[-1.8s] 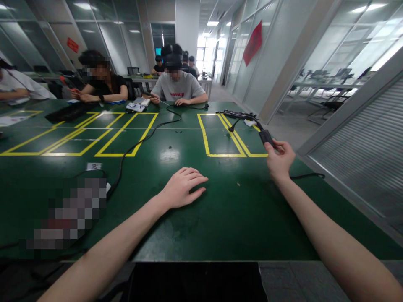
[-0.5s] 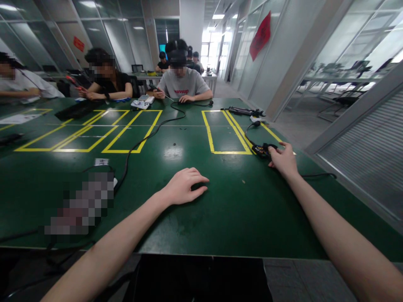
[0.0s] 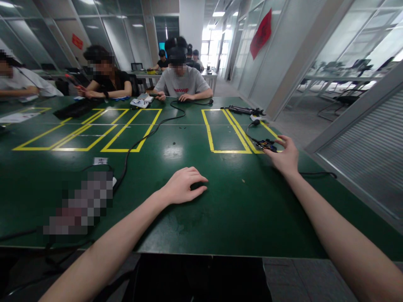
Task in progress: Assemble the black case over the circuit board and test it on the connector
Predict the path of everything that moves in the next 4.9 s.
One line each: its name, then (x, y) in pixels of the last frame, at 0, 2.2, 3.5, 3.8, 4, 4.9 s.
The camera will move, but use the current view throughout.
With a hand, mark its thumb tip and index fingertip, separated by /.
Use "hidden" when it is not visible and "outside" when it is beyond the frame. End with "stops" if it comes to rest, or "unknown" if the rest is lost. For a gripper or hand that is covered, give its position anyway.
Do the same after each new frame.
circuit board with power cord: (265, 147) (267, 148) (269, 149) (265, 151) (261, 152) (246, 157)
black case half: (259, 147) (259, 147) (259, 147) (259, 147) (259, 147) (239, 160)
black case half: (269, 143) (269, 143) (269, 143) (269, 143) (269, 143) (251, 155)
right hand: (264, 149)/(275, 137) (265, 148)/(272, 152) (264, 152)/(273, 151) unknown

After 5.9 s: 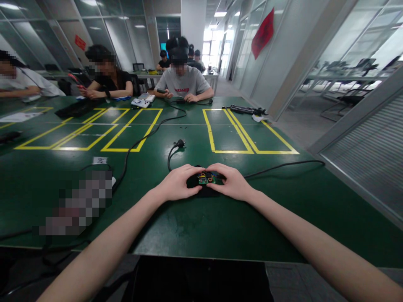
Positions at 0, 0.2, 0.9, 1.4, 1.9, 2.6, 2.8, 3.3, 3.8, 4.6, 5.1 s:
left hand: (200, 187)/(207, 171) (199, 186)/(206, 173) (200, 190)/(208, 176) (204, 197)/(208, 173) (200, 187)/(202, 176) (201, 186)/(203, 175) (201, 185)/(203, 175) (195, 176)/(197, 172) (189, 173)/(190, 175) (189, 182)/(190, 185) (190, 182)/(192, 185)
right hand: (208, 184)/(204, 175) (209, 185)/(204, 178) (208, 185)/(202, 178) (207, 184)/(203, 177) (207, 185)/(202, 180) (205, 183)/(199, 179) (204, 181)/(200, 179) (204, 180)/(200, 173) (213, 170)/(217, 176) (214, 179)/(219, 186) (214, 179)/(216, 184)

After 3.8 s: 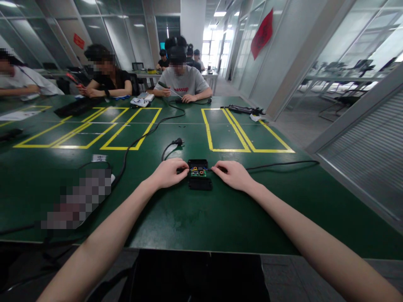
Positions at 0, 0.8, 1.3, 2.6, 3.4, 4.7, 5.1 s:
circuit board with power cord: (198, 172) (200, 182) (200, 180) (200, 177) (200, 178) (200, 177) (203, 179)
black case half: (198, 164) (198, 164) (198, 164) (198, 164) (200, 166) (200, 174) (203, 178)
left hand: (187, 171)/(188, 173) (187, 179)/(188, 182) (188, 180)/(190, 182) (189, 175)/(187, 180) (190, 169)/(190, 166) (200, 176)/(191, 176) (204, 184)/(190, 181)
right hand: (211, 168)/(215, 174) (211, 177)/(216, 184) (211, 177)/(213, 181) (209, 175)/(211, 179) (210, 168)/(207, 163) (206, 181)/(205, 176) (206, 184)/(204, 177)

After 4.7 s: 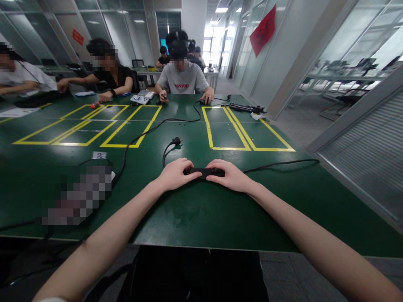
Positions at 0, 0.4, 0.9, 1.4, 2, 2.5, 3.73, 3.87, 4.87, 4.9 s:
circuit board with power cord: (200, 175) (203, 177) (203, 181) (209, 180) (203, 178) (203, 176) (278, 129) (275, 137) (262, 149) (262, 149)
black case half: (200, 178) (203, 179) (203, 184) (209, 183) (202, 181) (201, 178) (276, 131) (273, 138) (257, 148) (257, 148)
black case half: (200, 172) (203, 175) (203, 178) (209, 178) (202, 176) (202, 174) (278, 127) (275, 135) (270, 145) (270, 146)
left hand: (200, 174)/(191, 174) (204, 182)/(189, 179) (208, 188)/(201, 176) (202, 184)/(204, 176) (200, 182)/(200, 175) (203, 180)/(198, 175) (199, 176)/(204, 171) (199, 176)/(203, 172) (199, 179)/(202, 175) (199, 179)/(202, 175)
right hand: (205, 179)/(205, 174) (206, 182)/(204, 175) (206, 170)/(210, 178) (206, 168)/(211, 181) (207, 182)/(200, 174) (206, 181)/(202, 172) (277, 133)/(286, 136) (271, 139)/(281, 140) (272, 146)/(272, 144) (272, 146)/(274, 144)

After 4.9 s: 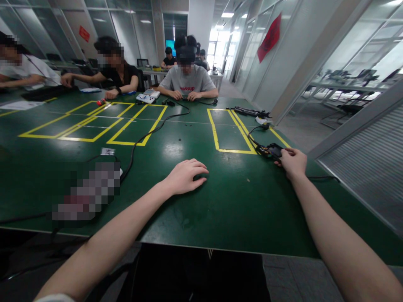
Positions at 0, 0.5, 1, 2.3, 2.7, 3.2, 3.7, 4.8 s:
circuit board with power cord: (267, 153) (272, 150) hidden (211, 179) (212, 176) (210, 173) (209, 171) (207, 180)
black case half: (263, 152) (264, 153) hidden (210, 186) stops
black case half: (275, 150) (278, 151) hidden (202, 161) (207, 163) stops
left hand: (205, 179)/(208, 176) (205, 180)/(208, 178) (206, 180)/(208, 179) (206, 189)/(207, 170) (208, 185)/(211, 169) (198, 176)/(202, 168) (197, 171)/(198, 168) (190, 180)/(184, 181)

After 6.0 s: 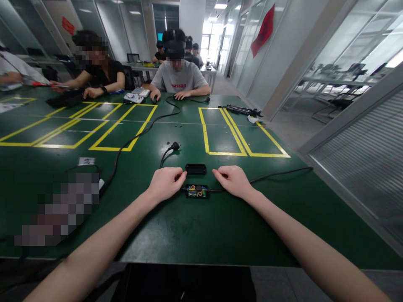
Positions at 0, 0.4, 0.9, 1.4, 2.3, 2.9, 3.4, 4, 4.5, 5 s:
circuit board with power cord: (197, 191) (197, 191) (197, 191) (197, 191) (197, 191) (197, 191) (197, 188) (200, 187) (202, 184) (202, 185)
black case half: (197, 195) (197, 195) (197, 195) (197, 195) (197, 195) (197, 195) (197, 191) (199, 189) (201, 189) (203, 188)
black case half: (196, 169) (196, 169) (196, 169) (196, 169) (196, 175) (195, 182) (197, 184) (199, 184) (201, 183) (202, 182)
left hand: (184, 173)/(176, 184) (187, 176)/(180, 187) (186, 175)/(179, 186) (182, 169)/(180, 175) (184, 176)/(183, 176) (181, 180)/(181, 183) (191, 179)/(185, 183) (193, 178)/(191, 184) (199, 178)/(195, 180) (198, 173)/(193, 178)
right hand: (213, 171)/(226, 181) (207, 177)/(221, 188) (207, 176)/(215, 187) (207, 171)/(210, 175) (207, 176)/(209, 178) (208, 187)/(209, 186) (204, 186)/(211, 188) (203, 185)/(211, 185) (201, 178)/(201, 183) (201, 176)/(203, 183)

